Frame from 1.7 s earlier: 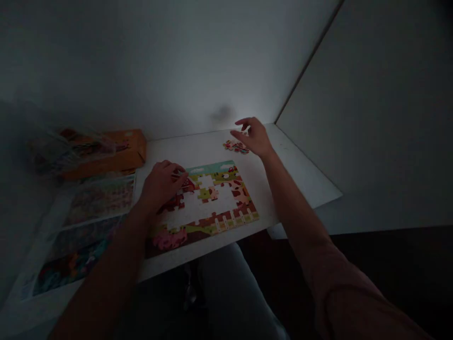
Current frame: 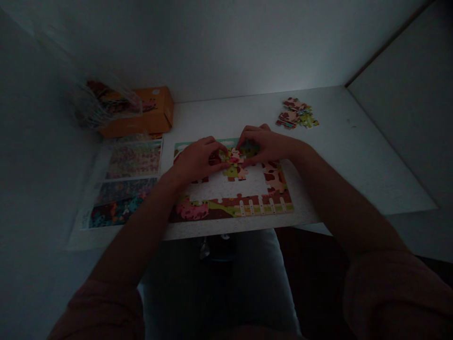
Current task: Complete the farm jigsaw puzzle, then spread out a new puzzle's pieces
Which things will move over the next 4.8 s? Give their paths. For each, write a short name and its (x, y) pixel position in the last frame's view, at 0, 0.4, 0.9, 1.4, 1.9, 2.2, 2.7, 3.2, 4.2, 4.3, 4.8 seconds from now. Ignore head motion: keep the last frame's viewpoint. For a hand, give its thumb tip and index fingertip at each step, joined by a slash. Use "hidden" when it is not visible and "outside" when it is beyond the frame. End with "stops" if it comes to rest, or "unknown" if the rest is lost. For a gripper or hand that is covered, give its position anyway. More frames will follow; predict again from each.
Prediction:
cow face puzzle piece: (235, 156) (235, 158) (241, 156) (236, 158) (236, 156) (237, 161) (250, 151) (247, 156) (238, 173) stops
green and pink puzzle piece: (236, 173) (236, 173) (237, 174) (239, 184) (237, 184) (237, 184) (238, 182) (235, 161) (230, 150) (233, 153) (236, 152)
left hand: (225, 164)/(224, 154) (226, 165)/(225, 156) (228, 174)/(226, 157) (230, 177)/(229, 150) (228, 163)/(225, 153) (231, 170)/(226, 160) (233, 190)/(230, 173) (230, 159)/(221, 154) (226, 150)/(222, 145) (228, 152)/(225, 148) (233, 150)/(225, 148)
right hand: (240, 167)/(239, 152) (240, 169)/(241, 154) (247, 164)/(247, 151) (246, 166)/(246, 154) (243, 164)/(244, 152) (244, 170)/(244, 157) (255, 158)/(257, 145) (251, 165)/(252, 151) (243, 169)/(236, 144) (241, 167)/(236, 145) (238, 169)/(239, 148)

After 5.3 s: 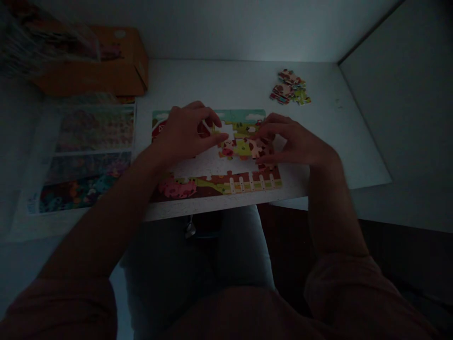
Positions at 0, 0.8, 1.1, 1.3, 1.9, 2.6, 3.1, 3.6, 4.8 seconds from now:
cow face puzzle piece: (227, 148) (229, 153) (228, 149) (230, 146) (229, 146) (228, 147) (227, 146) (227, 145) (224, 134)
green and pink puzzle piece: (250, 148) (250, 159) (247, 157) (239, 161) (232, 163) stops
left hand: (225, 137)/(219, 131) (234, 163)/(232, 154) (229, 156)/(231, 149) (226, 148)/(222, 146) (221, 158)/(213, 153) (224, 159)/(215, 152) (227, 151)/(221, 136) (229, 147)/(220, 139) (223, 130)/(216, 126)
right hand: (253, 164)/(249, 142) (254, 176)/(250, 154) (252, 176)/(252, 154) (246, 179)/(244, 155) (234, 174)/(236, 159) (234, 169)/(237, 159) (233, 173)/(230, 160) (234, 172)/(235, 160) (237, 164)/(231, 146)

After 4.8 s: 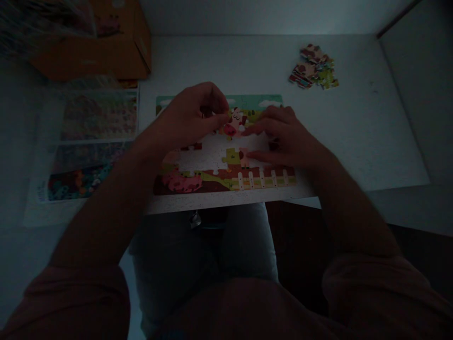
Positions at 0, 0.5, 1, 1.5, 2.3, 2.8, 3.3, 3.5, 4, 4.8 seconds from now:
cow face puzzle piece: (234, 124) (238, 136) stops
pink brown-spotted cow body puzzle piece: hidden hidden hidden (310, 65) hidden hidden (304, 58) (281, 61) (237, 94) (228, 116)
left hand: (232, 119)/(225, 114) (234, 135)/(229, 129) (233, 139)/(226, 131) (235, 140)/(227, 124) (230, 131)/(234, 117) (221, 114)/(219, 113) (219, 116)/(218, 111) (218, 115)/(217, 105) (229, 118)/(227, 91) (230, 102)/(223, 108)
right hand: (248, 157)/(241, 137) (245, 149)/(240, 128) (246, 148)/(238, 131) (250, 140)/(242, 130) unknown

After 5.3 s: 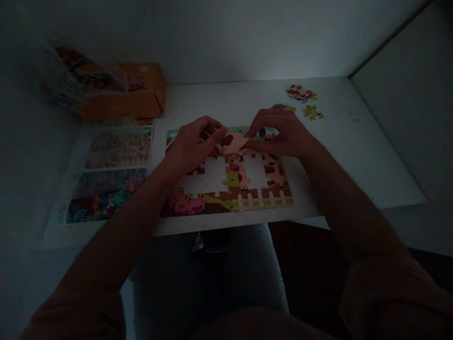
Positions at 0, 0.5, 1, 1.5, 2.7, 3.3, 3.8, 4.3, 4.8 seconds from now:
pink brown-spotted cow body puzzle piece: (234, 143) (260, 176) (261, 177) (261, 175) (259, 177) (262, 178) (254, 177) stops
red and orange barn puzzle piece: (284, 109) (284, 109) (284, 109) (284, 109) (284, 109) (284, 109) (284, 109) (284, 110) (298, 100)
left hand: (231, 128)/(221, 134) (244, 162)/(240, 150) (257, 183)/(242, 173) (244, 184)/(244, 170) (251, 182)/(245, 177) (245, 176)/(250, 173) (240, 168)/(244, 176) (228, 143)/(229, 149) (216, 118)/(216, 133)
right hand: (241, 150)/(248, 141) (272, 183)/(273, 175) (268, 180)/(270, 174) (269, 183)/(269, 173) (268, 178)/(268, 174) (270, 174)/(268, 165) (266, 174)/(259, 155) (277, 119)/(285, 102) (254, 135)/(256, 100)

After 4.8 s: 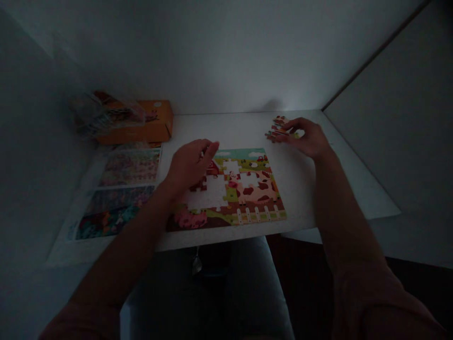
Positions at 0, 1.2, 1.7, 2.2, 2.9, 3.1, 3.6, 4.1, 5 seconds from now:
red and orange barn puzzle piece: (280, 134) (206, 170) (207, 169) (203, 169) (203, 162) (203, 164) (205, 169) (197, 167) (196, 166)
left hand: (218, 144)/(217, 155) (198, 179)/(199, 162) (197, 180)/(196, 168) (201, 169)/(202, 165) (203, 173)/(207, 143) (205, 173)/(208, 156) (203, 166)/(202, 163) (194, 164)/(194, 164) (195, 176)/(194, 167)
right hand: (249, 159)/(249, 132) (203, 181)/(212, 168) (214, 173)/(216, 170) (205, 172)/(213, 167) (205, 162)/(216, 164) (204, 162)/(216, 164) (203, 159)/(212, 160) (205, 173)/(205, 166) (206, 177)/(207, 167)

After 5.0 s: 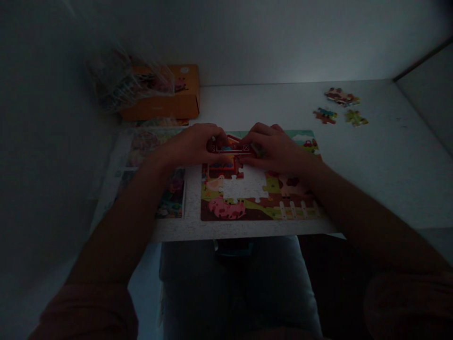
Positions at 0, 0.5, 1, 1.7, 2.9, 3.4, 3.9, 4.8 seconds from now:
teal and brown puzzle piece: (326, 115) (326, 115) (326, 115) (326, 115) (326, 115) (319, 115) (314, 114) (253, 167)
left hand: (228, 160)/(224, 149) (225, 154)/(220, 149) (227, 155)/(220, 148) (232, 155)/(222, 147) (229, 150)/(219, 146) (231, 148)/(217, 144) (229, 148)/(218, 144) (241, 167)/(236, 160)
right hand: (239, 161)/(239, 150) (240, 163)/(233, 153) (239, 173)/(231, 159) (246, 171)/(233, 165) (250, 160)/(240, 157) unknown

